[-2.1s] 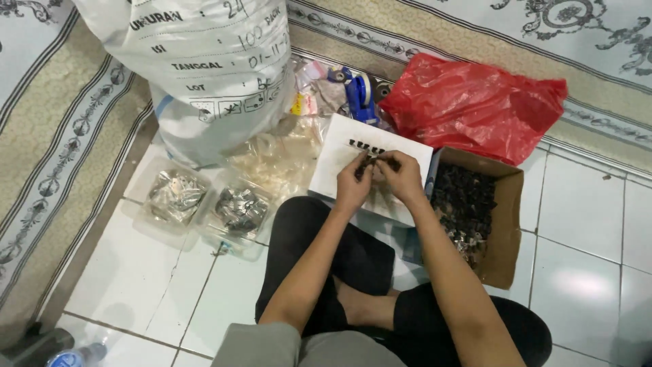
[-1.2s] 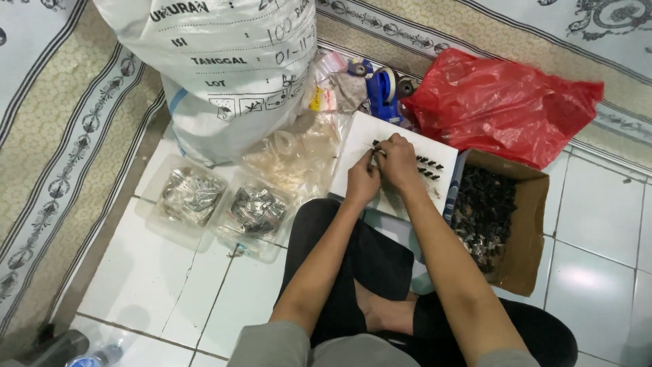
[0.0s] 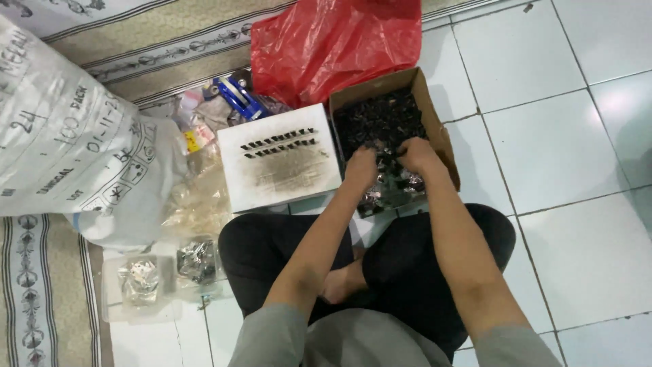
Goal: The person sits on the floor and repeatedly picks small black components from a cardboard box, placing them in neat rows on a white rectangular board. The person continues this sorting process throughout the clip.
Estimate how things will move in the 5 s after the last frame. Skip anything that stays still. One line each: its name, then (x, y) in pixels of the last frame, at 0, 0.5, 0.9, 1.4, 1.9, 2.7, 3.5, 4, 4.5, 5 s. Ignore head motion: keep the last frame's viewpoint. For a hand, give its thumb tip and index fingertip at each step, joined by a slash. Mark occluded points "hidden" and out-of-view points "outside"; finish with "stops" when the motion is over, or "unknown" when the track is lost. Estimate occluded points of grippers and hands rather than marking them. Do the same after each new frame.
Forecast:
small black component: hidden hidden hidden (375, 148) (365, 136) (367, 142) stops
left hand: (370, 164)/(373, 156) (367, 149)/(369, 148) (374, 140)/(372, 134) (360, 149)/(363, 143) (360, 141)/(362, 135) (368, 146)/(368, 141) (361, 141)/(361, 139) (370, 144)/(368, 139) stops
right hand: (399, 157)/(398, 152) (388, 144)/(383, 143) (387, 148)/(386, 150) (377, 148)/(374, 149) (372, 134)/(370, 133) (369, 142)/(369, 144) (367, 139)/(367, 137) (371, 144)/(372, 143) stops

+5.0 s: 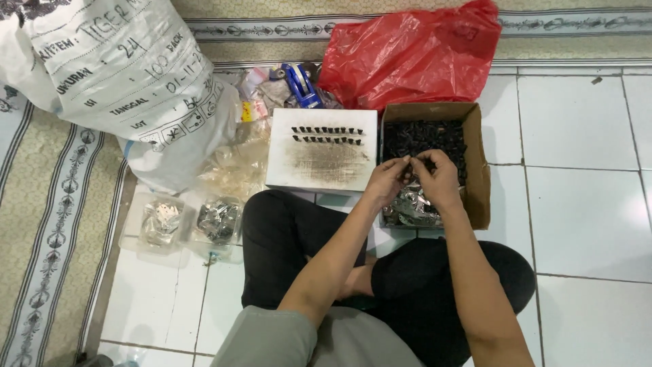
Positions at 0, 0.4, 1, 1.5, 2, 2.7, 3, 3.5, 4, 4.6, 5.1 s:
small black component: (412, 158) (414, 154) (414, 156) (409, 156) (367, 156) (293, 134) (292, 136) (288, 138) stops
left hand: (411, 158)/(412, 162) (415, 158)/(413, 156) (410, 159)/(409, 157) (405, 158)/(406, 155) (363, 157)/(366, 153) (284, 150)/(282, 138) (285, 150)/(283, 138) (284, 149)/(283, 138) (281, 148)/(282, 138) (400, 177)/(402, 170) (409, 167)/(410, 166)
right hand: (414, 159)/(417, 159) (418, 154)/(418, 157) (418, 151)/(417, 154) (414, 154)/(411, 155) (370, 158)/(371, 154) (296, 137)/(297, 133) (296, 139)/(297, 136) (296, 144)/(296, 135) (364, 136)/(365, 129) (432, 187)/(439, 181) (437, 172)/(434, 168)

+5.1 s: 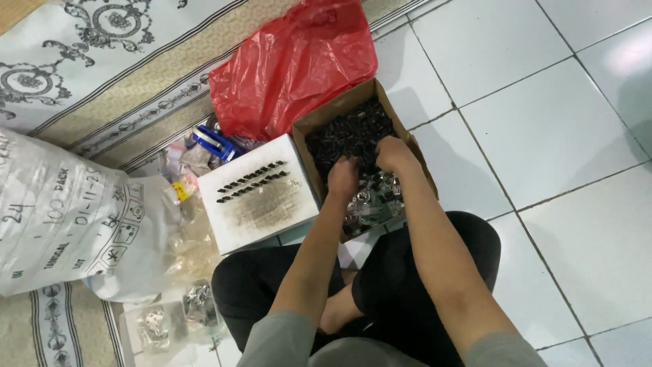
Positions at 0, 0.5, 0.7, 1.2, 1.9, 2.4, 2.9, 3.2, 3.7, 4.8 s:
small black component: hidden hidden hidden hidden (368, 143) (376, 143) (366, 150) (361, 149) (357, 150) (353, 158)
left hand: (355, 165)/(357, 162) (362, 143)/(368, 130) (365, 145)/(366, 138) (366, 145)/(362, 141) (362, 144)/(364, 140) (357, 154)/(355, 154) (355, 156)/(355, 156) (355, 154)/(353, 151) (356, 151)/(354, 148) (351, 163)/(351, 157)
right hand: (382, 157)/(379, 152) (383, 156)/(380, 136) (383, 157)/(382, 140) (388, 155)/(386, 140) (373, 141)/(373, 140) (380, 139)/(380, 140) (368, 148)/(368, 148) (365, 146)/(364, 147) (360, 150)/(360, 149) (357, 155)/(355, 154)

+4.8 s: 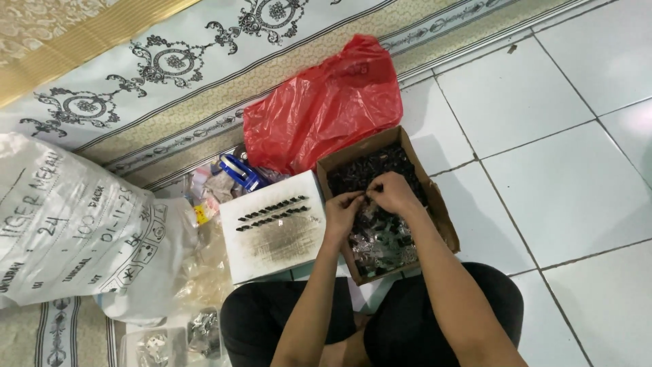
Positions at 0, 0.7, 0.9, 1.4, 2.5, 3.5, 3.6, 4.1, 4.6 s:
small black component: (366, 193) (346, 194) (339, 202) (321, 208) (313, 210) stops
left hand: (363, 197)/(363, 192) (343, 198)/(344, 190) (334, 207)/(335, 199) (314, 228)/(307, 214) (310, 225)/(306, 209) (369, 226)/(368, 209) (381, 219)/(373, 201) (374, 186)/(377, 173) (384, 206)/(382, 189)
right hand: (369, 190)/(368, 189) (350, 196)/(351, 190) (342, 206)/(343, 198) (323, 209)/(321, 205) (324, 207)/(321, 202) (422, 196)/(423, 188) (414, 203)/(415, 194) (398, 189)/(394, 176) (392, 185)/(390, 174)

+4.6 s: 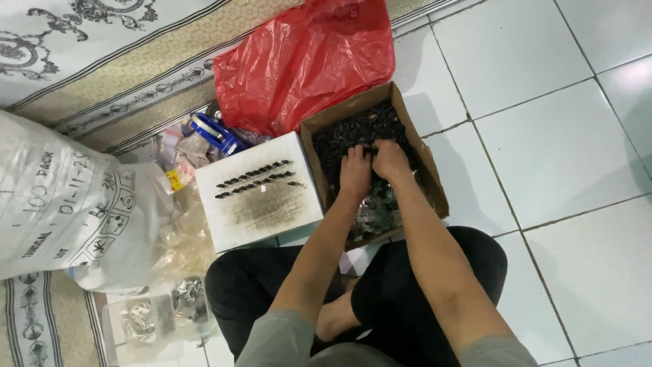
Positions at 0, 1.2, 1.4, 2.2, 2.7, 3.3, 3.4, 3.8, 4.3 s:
small black component: hidden (375, 152) (368, 151) (361, 153) (358, 150) (324, 163) (313, 168) (285, 165) (281, 172)
left hand: (367, 177)/(365, 159) (361, 157)/(360, 158) (355, 154)/(356, 159) (360, 151)/(358, 152) (359, 144)/(358, 147) (316, 161)/(325, 170) (296, 168)/(311, 182) (267, 196)/(263, 179) (270, 195)/(266, 180)
right hand: (377, 155)/(374, 143) (376, 148)/(377, 149) (372, 147)/(370, 147) (364, 155)/(366, 157) (358, 148)/(361, 152) (313, 174)/(309, 169) (301, 174)/(299, 169) (277, 172)/(278, 170) (278, 175)/(280, 173)

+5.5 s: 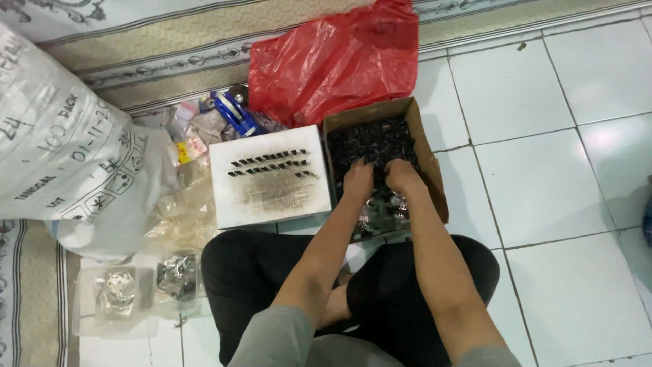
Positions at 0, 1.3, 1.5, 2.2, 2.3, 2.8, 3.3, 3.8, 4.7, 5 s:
small black component: hidden (398, 168) (396, 170) (376, 180) (374, 182) (369, 183) (346, 189) (302, 176) (296, 184) (296, 184)
left hand: (367, 176)/(368, 170) (378, 185)/(376, 182) (382, 186)/(380, 181) (374, 182)/(373, 177) (373, 183)/(371, 177) (368, 184)/(368, 180) (343, 190)/(346, 184) (297, 197)/(290, 181) (290, 199)/(285, 185) (322, 202)/(322, 188)
right hand: (387, 177)/(385, 171) (399, 171)/(398, 165) (396, 172)/(399, 165) (380, 182)/(381, 176) (376, 184)/(378, 178) (373, 185)/(373, 178) (346, 195)/(348, 187) (303, 177)/(304, 175) (302, 184)/(298, 175) (377, 164)/(380, 155)

